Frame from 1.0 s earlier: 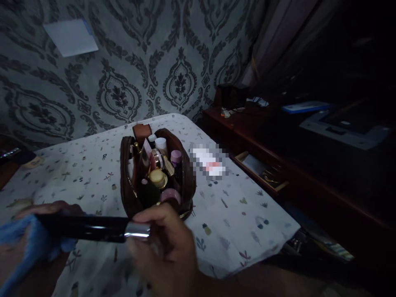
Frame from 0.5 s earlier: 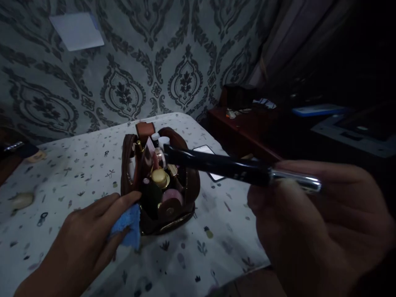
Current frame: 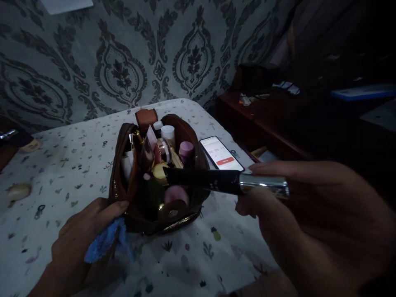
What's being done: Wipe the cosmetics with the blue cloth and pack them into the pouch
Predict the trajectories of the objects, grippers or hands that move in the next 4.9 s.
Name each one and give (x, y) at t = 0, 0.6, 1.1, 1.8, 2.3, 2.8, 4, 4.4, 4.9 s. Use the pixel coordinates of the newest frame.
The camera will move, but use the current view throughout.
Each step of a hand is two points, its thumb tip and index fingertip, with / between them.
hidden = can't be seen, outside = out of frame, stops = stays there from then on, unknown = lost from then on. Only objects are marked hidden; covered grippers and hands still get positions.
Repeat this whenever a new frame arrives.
blue cloth: (110, 239) (114, 235) (119, 232) (120, 233) (121, 234) (116, 240) (39, 193) (59, 211) (77, 227)
black cosmetic tube with silver cap: (226, 181) (173, 163) (142, 136) (180, 129) (167, 157) (171, 166) (127, 196) stops
small jar with yellow lid: (19, 192) (19, 192) (19, 192) (19, 192) (19, 192) (19, 192) hidden (107, 188) (107, 197)
left hand: (110, 224)/(127, 207) (114, 217)/(133, 202) (116, 216)/(133, 199) (119, 221)/(134, 198) (118, 221)/(133, 199) (117, 226)/(133, 200) (39, 186)/(50, 178) (53, 201)/(70, 184) (63, 209)/(89, 194)
right hand: (237, 186)/(257, 170) (178, 150)/(189, 156) (137, 89)/(156, 113) (179, 89)/(193, 108) (170, 186)/(174, 191) (168, 178)/(173, 181) (38, 234)/(30, 219) (53, 220)/(74, 199) (78, 215)/(87, 206)

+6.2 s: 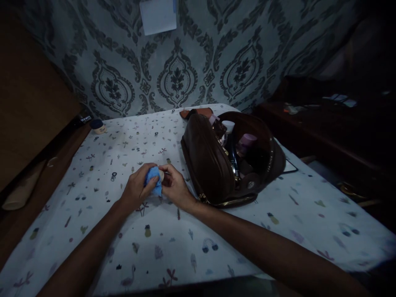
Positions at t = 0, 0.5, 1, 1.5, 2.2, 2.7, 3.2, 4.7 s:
blue cloth: (154, 179) (156, 185) (151, 185) (144, 174) (153, 184) (143, 181) (155, 184) (174, 189)
small jar with yellow lid: (161, 176) (159, 178) (158, 180) (155, 176) (159, 177) (151, 178) (160, 175) (384, 154)
left hand: (157, 175)/(158, 168) (157, 174)/(156, 177) (150, 171)/(151, 179) (147, 163)/(148, 163) (154, 167)/(152, 178) (153, 165)/(150, 170) (156, 176)/(158, 169) (179, 170)/(176, 167)
right hand: (151, 186)/(158, 172) (155, 187)/(158, 179) (148, 191)/(154, 179) (150, 185)/(153, 170) (154, 186)/(154, 171) (149, 187)/(154, 172) (156, 174)/(161, 180) (255, 178)/(253, 148)

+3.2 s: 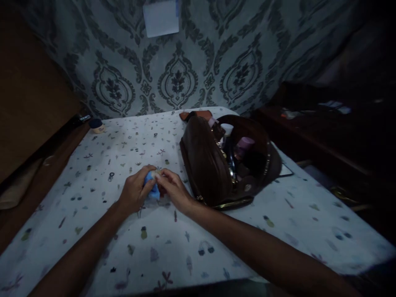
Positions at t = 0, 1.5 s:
blue cloth: (152, 185) (171, 190)
small jar with yellow lid: (157, 176) (252, 160)
left hand: (153, 177)/(156, 170) (177, 171)/(173, 168)
right hand: (154, 175)/(159, 180) (250, 181)/(249, 151)

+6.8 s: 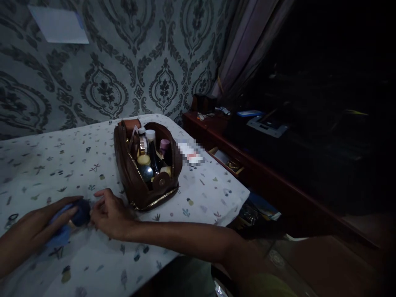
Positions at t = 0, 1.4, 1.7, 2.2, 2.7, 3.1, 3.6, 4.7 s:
blue cloth: (61, 229) (61, 200) (62, 203) (68, 233) (59, 238) (64, 220) (65, 225) (57, 205)
cream jar with dark blue lid: (77, 214) (78, 218) (91, 198) (84, 213) (78, 219) (85, 199) (84, 212) (75, 208)
left hand: (67, 209)/(77, 200) (47, 189)/(72, 189) (56, 199)/(67, 183) (67, 208)/(84, 197) (71, 195)/(80, 209) (76, 208)/(76, 183) (79, 213)/(84, 197) (67, 203)/(59, 176)
right hand: (88, 213)/(90, 195) (69, 235)/(79, 211) (77, 206)/(91, 198) (73, 227)/(81, 210) (88, 226)/(63, 209) (76, 209)/(90, 194) (80, 194)/(87, 209) (78, 198)/(78, 195)

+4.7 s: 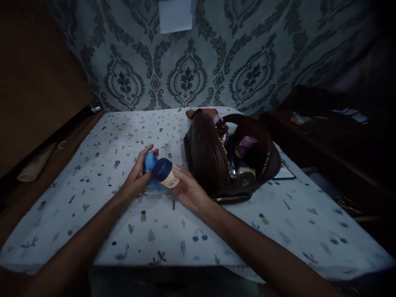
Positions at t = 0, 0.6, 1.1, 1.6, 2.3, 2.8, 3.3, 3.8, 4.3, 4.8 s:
blue cloth: (150, 167) (147, 175) (158, 170) (156, 168) (154, 169) (160, 164) (158, 167) (152, 164) (163, 168) (155, 164)
cream jar with dark blue lid: (166, 174) (175, 165) (167, 182) (166, 180) (166, 175) (172, 175) (171, 171) (162, 172) (169, 177) (162, 175)
left hand: (158, 168)/(153, 145) (147, 154)/(147, 159) (164, 181)/(162, 176) (160, 169)/(158, 174) (160, 168)/(160, 169) (165, 176)/(166, 173) (159, 168)/(167, 165) (161, 175)/(164, 164) (169, 186)/(169, 174) (159, 165)/(159, 172)
right hand: (172, 167)/(166, 164) (177, 162)/(177, 160) (168, 166)/(161, 180) (163, 174)/(165, 177) (163, 178)/(168, 165) (158, 185)/(164, 169) (160, 179)/(172, 159) (169, 170)/(169, 155) (173, 162)/(167, 171) (162, 176)/(167, 171)

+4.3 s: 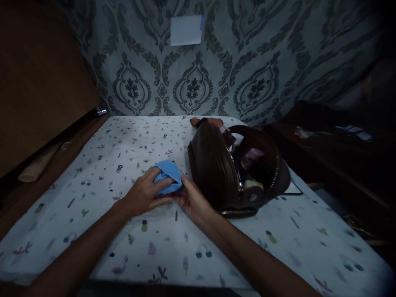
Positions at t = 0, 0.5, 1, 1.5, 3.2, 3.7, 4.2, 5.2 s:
blue cloth: (168, 177) (159, 171) (156, 169) (157, 171) (169, 175) (163, 175) (178, 164) hidden
cream jar with dark blue lid: (173, 186) (166, 183) (165, 181) (165, 181) (161, 198) (161, 197) (291, 183) (269, 144)
left hand: (173, 196)/(174, 183) (165, 173)/(163, 180) (161, 171)/(160, 175) (160, 168)/(164, 173) (158, 174)/(162, 183) (160, 167)/(167, 182) (184, 149)/(182, 153) (222, 139)/(222, 142)
right hand: (179, 171)/(171, 179) (167, 185)/(171, 179) (165, 187)/(170, 171) (161, 194)/(169, 170) (156, 209)/(162, 180) (156, 211)/(162, 179) (254, 194)/(283, 151) (285, 128)/(263, 140)

